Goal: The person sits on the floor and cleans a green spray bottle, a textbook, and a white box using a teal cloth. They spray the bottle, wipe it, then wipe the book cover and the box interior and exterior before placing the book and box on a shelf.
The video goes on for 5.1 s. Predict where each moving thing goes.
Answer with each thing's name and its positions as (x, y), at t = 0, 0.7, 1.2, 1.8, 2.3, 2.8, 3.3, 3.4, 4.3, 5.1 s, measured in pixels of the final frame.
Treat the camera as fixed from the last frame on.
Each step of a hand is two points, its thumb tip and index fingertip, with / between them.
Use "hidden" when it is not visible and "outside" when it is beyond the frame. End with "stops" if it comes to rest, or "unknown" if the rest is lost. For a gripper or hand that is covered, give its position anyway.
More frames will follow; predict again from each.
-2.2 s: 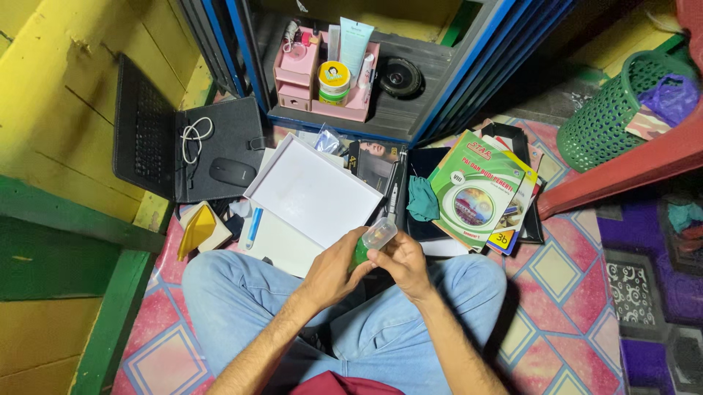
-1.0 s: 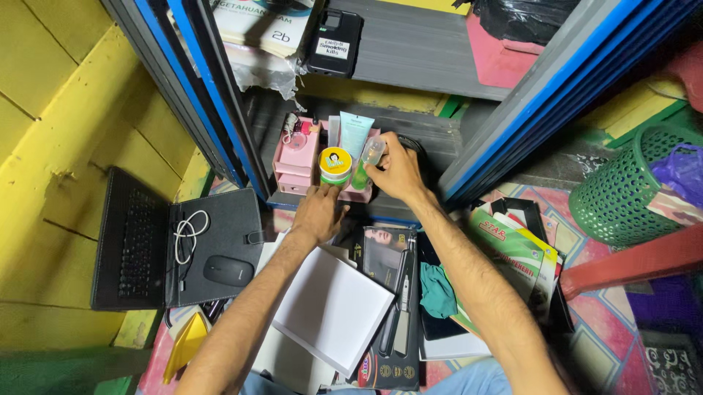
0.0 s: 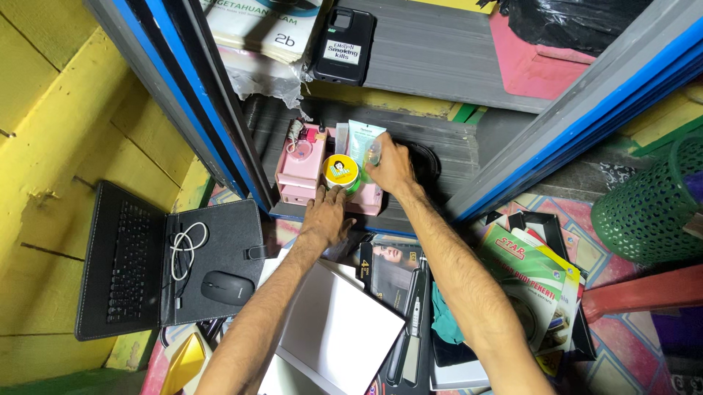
green spray bottle: (371, 160) (372, 163) (372, 175) stops
green textbook: (523, 281) (523, 281) (523, 281) (523, 281) (523, 281) (503, 288) (502, 283) (489, 282) (383, 353) (363, 342)
teal cloth: (446, 318) (446, 318) (446, 318) (446, 318) (446, 318) (463, 338) (460, 343) (456, 340) (469, 352) (342, 355)
left hand: (352, 223)/(342, 189) (350, 227)/(340, 194) (342, 238)/(338, 214) (396, 309)/(393, 282) (429, 292)/(435, 280) (464, 289)/(447, 279) (461, 289)/(454, 280) (457, 287)/(450, 276) (340, 362)/(338, 341) (325, 355)/(325, 331)
right hand: (369, 162)/(378, 141) (367, 167)/(384, 148) (392, 196)/(399, 171) (475, 295)/(481, 263) (445, 319)/(456, 290) (468, 343)/(467, 331) (457, 332)/(463, 321) (454, 330)/(461, 322) (505, 330)/(482, 319) (341, 384)/(332, 354)

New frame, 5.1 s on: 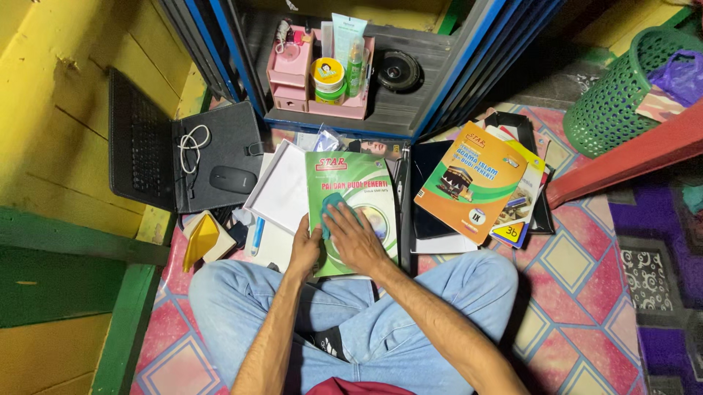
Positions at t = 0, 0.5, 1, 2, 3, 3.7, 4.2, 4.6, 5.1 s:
green textbook: (351, 213) (350, 211) (349, 214) (351, 214) (353, 218) (412, 193) (376, 232) (352, 223) (350, 217)
teal cloth: (333, 211) (345, 195) (331, 183) (325, 184) (332, 231) hidden hidden (408, 181) (338, 223)
left hand: (320, 225)/(319, 209) (322, 225)/(321, 209) (322, 228)/(322, 213) (321, 227)/(320, 212) (318, 225)/(319, 209) (404, 246)/(398, 206) (345, 222)/(338, 208) (321, 210)/(319, 200) (323, 214)/(325, 203)
right hand: (333, 239)/(325, 214) (343, 221)/(340, 196) (333, 209)/(328, 182) (328, 209)/(326, 182) (346, 238)/(342, 222) (411, 188)/(408, 174) (399, 202)/(390, 185) (403, 188)/(408, 178) (337, 242)/(335, 215)

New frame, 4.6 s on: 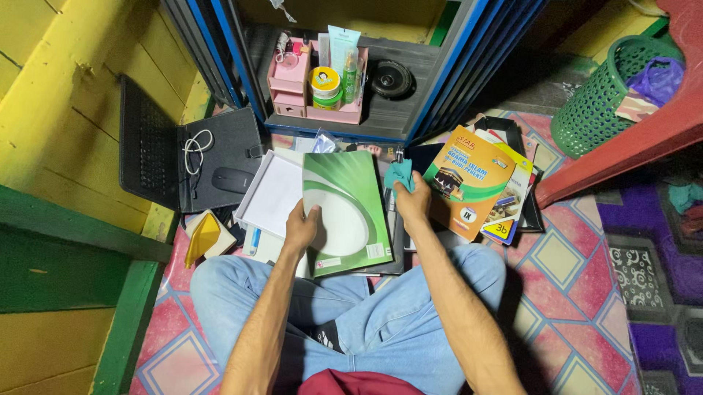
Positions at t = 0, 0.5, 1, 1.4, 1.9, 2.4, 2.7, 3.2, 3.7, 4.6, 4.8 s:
teal cloth: (399, 176) (327, 208) (327, 177) (331, 218) (339, 213) (336, 171) (300, 171) (332, 177) (329, 224) (355, 242) (367, 236)
right hand: (395, 183)/(399, 173) (332, 235)/(330, 209) (338, 200)/(338, 177) (339, 244)/(338, 218) (345, 241)/(349, 214) (345, 191)/(354, 168) (316, 197)/(313, 171) (344, 202)/(348, 177) (328, 252)/(328, 226) (360, 257)/(351, 235) (372, 227)/(362, 219)

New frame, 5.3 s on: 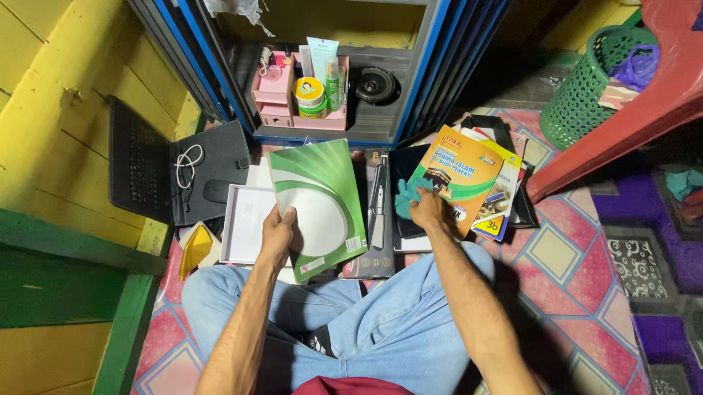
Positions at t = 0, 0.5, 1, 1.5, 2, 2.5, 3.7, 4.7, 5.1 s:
green textbook: (317, 208) (328, 200) (336, 198) (346, 187) (327, 164) (328, 113) outside outside outside
left hand: (292, 207)/(297, 199) (314, 198)/(323, 189) (321, 199)/(344, 188) (303, 198)/(313, 193) (275, 171)/(281, 165) (276, 128)/(268, 118) (299, 35)/outside (284, 24)/outside (284, 21)/outside
right hand: (412, 196)/(416, 184) (359, 202)/(361, 178) (351, 199)/(342, 186) (378, 186)/(367, 172) (366, 195)/(357, 187) (366, 143)/(354, 140) outside outside outside

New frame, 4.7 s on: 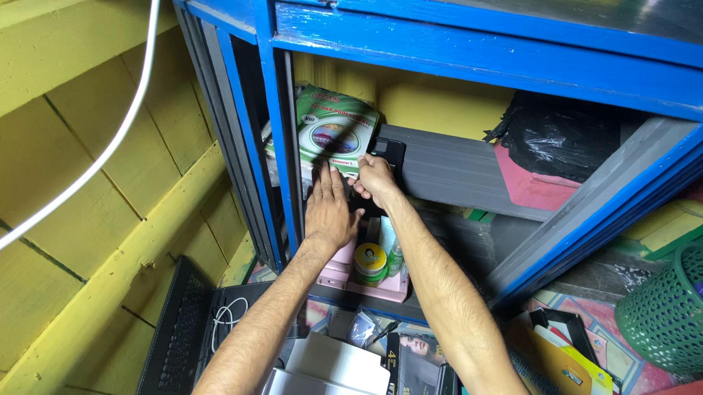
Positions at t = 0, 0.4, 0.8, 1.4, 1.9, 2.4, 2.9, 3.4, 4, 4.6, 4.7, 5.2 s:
green textbook: (334, 132) (336, 129) (335, 164) stops
shallow white box: (313, 385) (313, 385) (313, 385) (313, 385) (313, 385) outside outside outside outside outside outside outside
left hand: (360, 214)/(330, 167) (363, 217)/(335, 169) (379, 245)/(354, 191) (428, 343)/(415, 284) outside/(418, 359) outside/(375, 374) (349, 390)/(357, 374) (339, 372)/(342, 349) (354, 384)/(343, 373) outside outside (355, 394)/(336, 390)
right hand: (361, 156)/(350, 162) (374, 166)/(375, 163) (406, 219)/(415, 188) (487, 359)/(483, 301) outside/(474, 369) outside/(446, 389) outside outside outside outside/(466, 394) outside (481, 392)/(480, 391)

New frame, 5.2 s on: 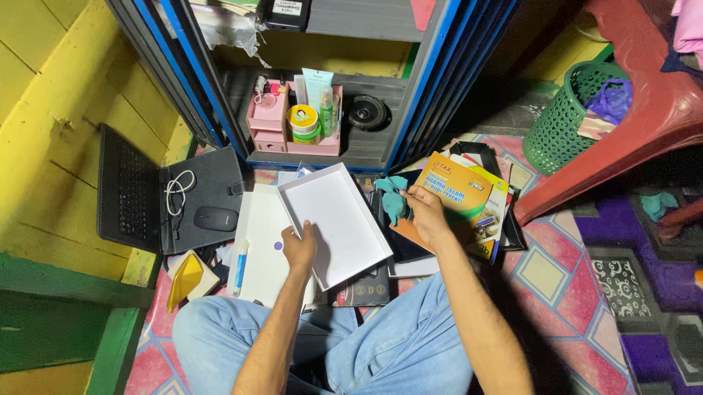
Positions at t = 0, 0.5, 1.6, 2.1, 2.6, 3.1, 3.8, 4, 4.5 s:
teal cloth: (392, 197) (374, 209) (316, 244) (352, 205) (331, 194) (340, 218) (335, 215) (326, 211) (324, 209)
shallow white box: (335, 225) (330, 259) stops
left hand: (307, 224)/(293, 227) (351, 198)/(349, 182) (333, 185)/(326, 190) (308, 163)/(308, 165) (293, 163)/(292, 165) (287, 156)/(285, 158) (295, 217)/(323, 233) (320, 216)/(325, 212) (299, 197)/(302, 193)
right hand: (403, 195)/(402, 195) (379, 196)/(372, 193) (341, 201)/(346, 203) (355, 187)/(351, 188) (362, 174)/(359, 175) (347, 195)/(344, 188) (356, 188)/(342, 173) (354, 188)/(341, 185) (347, 205)/(345, 179)

